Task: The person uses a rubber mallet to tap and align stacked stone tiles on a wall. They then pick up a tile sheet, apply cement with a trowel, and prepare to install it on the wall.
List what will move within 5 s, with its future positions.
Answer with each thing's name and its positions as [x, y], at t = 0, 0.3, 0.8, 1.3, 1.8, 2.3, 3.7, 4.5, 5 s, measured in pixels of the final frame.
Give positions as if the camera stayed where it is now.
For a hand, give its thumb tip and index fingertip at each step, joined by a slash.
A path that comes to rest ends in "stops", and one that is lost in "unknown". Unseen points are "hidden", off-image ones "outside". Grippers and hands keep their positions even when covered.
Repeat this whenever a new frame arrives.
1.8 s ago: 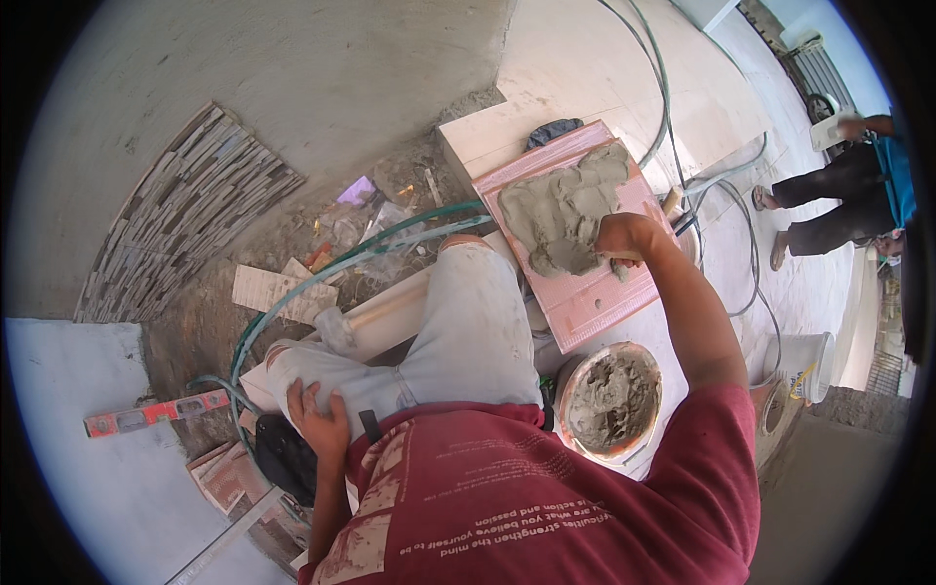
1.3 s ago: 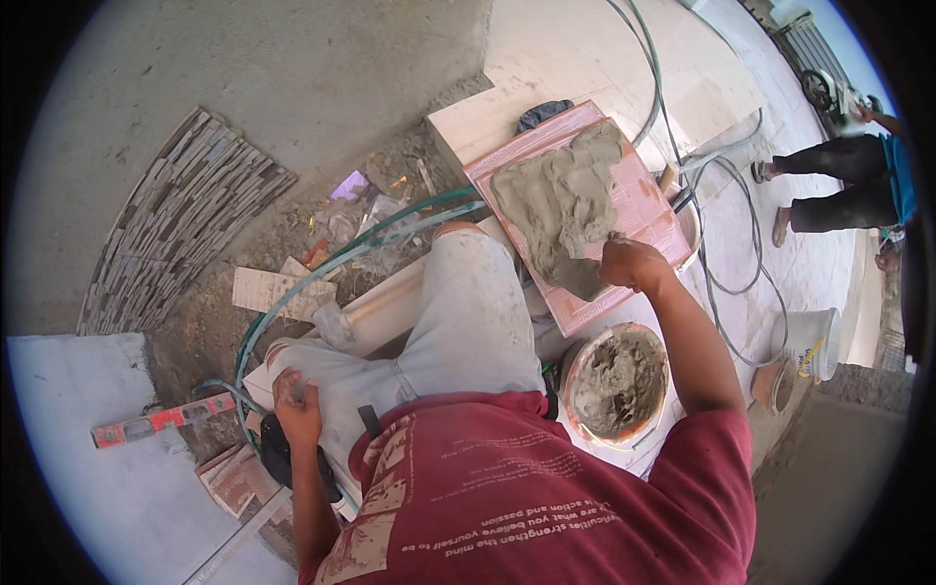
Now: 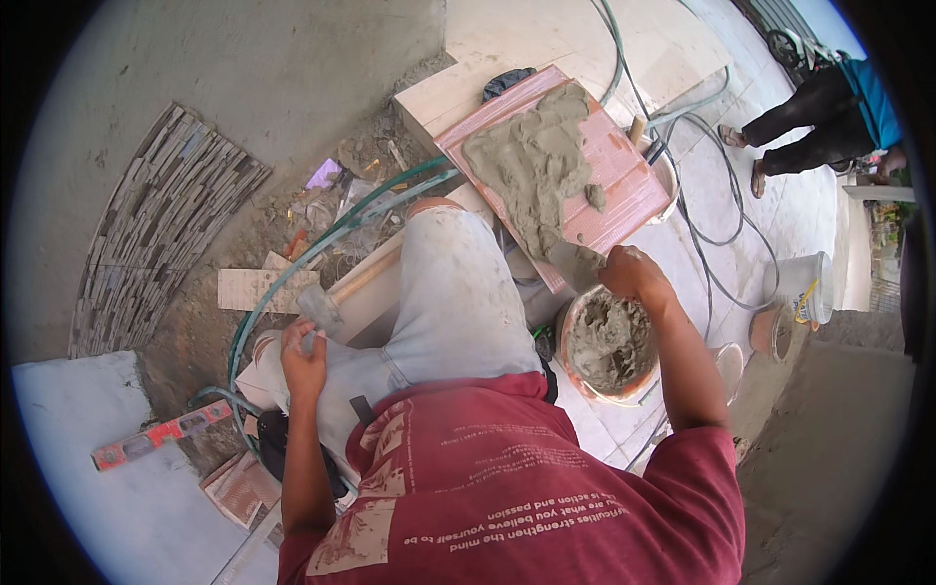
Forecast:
steel trowel with wooden handle: [582, 266] [590, 278] [638, 289] [634, 342] [609, 336] [609, 352] [615, 191] [602, 161] [591, 144]
left hand: [319, 336]/[310, 330] [322, 331]/[315, 324] [317, 332]/[311, 326] [283, 312]/[277, 303] [278, 335]/[273, 330] [279, 336]/[266, 329] [286, 359]/[266, 350] stops
right hand: [605, 265]/[617, 276] [615, 274]/[633, 294] [660, 314]/[667, 310] [638, 362]/[637, 356] [608, 347]/[609, 359] [614, 369]/[609, 386] [631, 200]/[637, 210] [606, 178]/[619, 185] [597, 157]/[601, 174]

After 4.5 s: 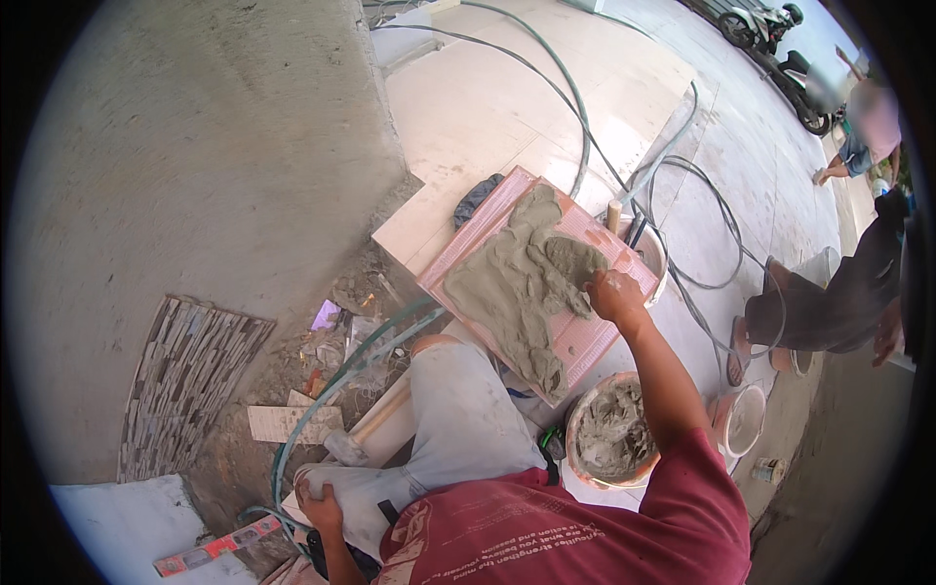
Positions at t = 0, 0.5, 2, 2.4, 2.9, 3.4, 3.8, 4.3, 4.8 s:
steel trowel with wooden handle: [581, 266] [567, 250] [645, 314] [620, 311] [632, 292] [623, 288] [618, 279] [569, 243] [560, 211]
right hand: [587, 284]/[601, 285] [575, 263]/[582, 278] [656, 338]/[654, 351] [624, 338]/[629, 341] [639, 312]/[635, 315] [628, 308]/[622, 323] [622, 289]/[619, 310] [561, 257]/[572, 267] [569, 224]/[573, 229]

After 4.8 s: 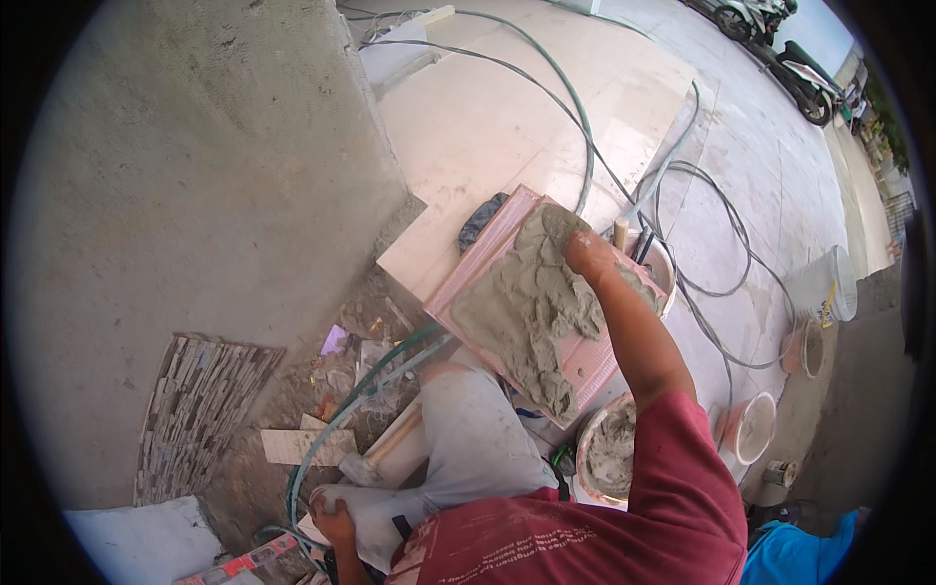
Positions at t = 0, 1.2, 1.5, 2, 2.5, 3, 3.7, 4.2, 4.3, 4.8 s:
steel trowel with wooden handle: [565, 230] [528, 277] [618, 276] [653, 316] [669, 319] [650, 342] [631, 324] [619, 357] [625, 359] [614, 321]
right hand: [574, 243]/[578, 247] [536, 290]/[543, 296] [612, 290]/[613, 293] [661, 335]/[660, 350] [690, 336]/[683, 351] [671, 348]/[681, 346] [639, 334]/[646, 351] [653, 363]/[653, 353] [660, 366]/[660, 357] [628, 326]/[634, 332]

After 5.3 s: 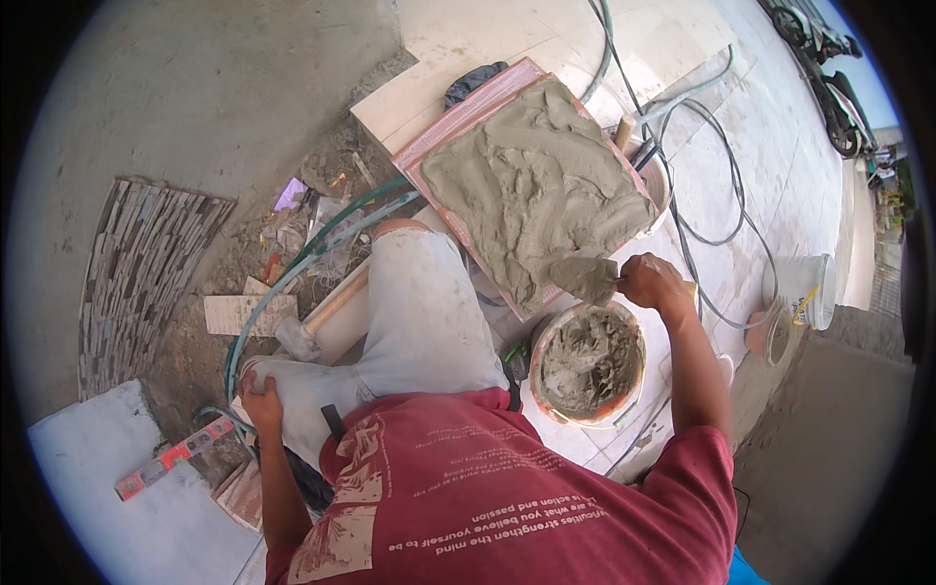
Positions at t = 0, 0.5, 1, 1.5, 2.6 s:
steel trowel with wooden handle: [588, 279] [608, 269] [601, 212] [589, 201] [579, 393]
left hand: [267, 379]/[251, 372] [267, 376]/[251, 369] [267, 374]/[251, 368] [268, 376]/[254, 371] [263, 347]/[255, 344]
right hand: [615, 282]/[628, 281] [642, 285]/[645, 286] [623, 251]/[631, 247] [596, 226]/[607, 230] [548, 430]/[563, 431]

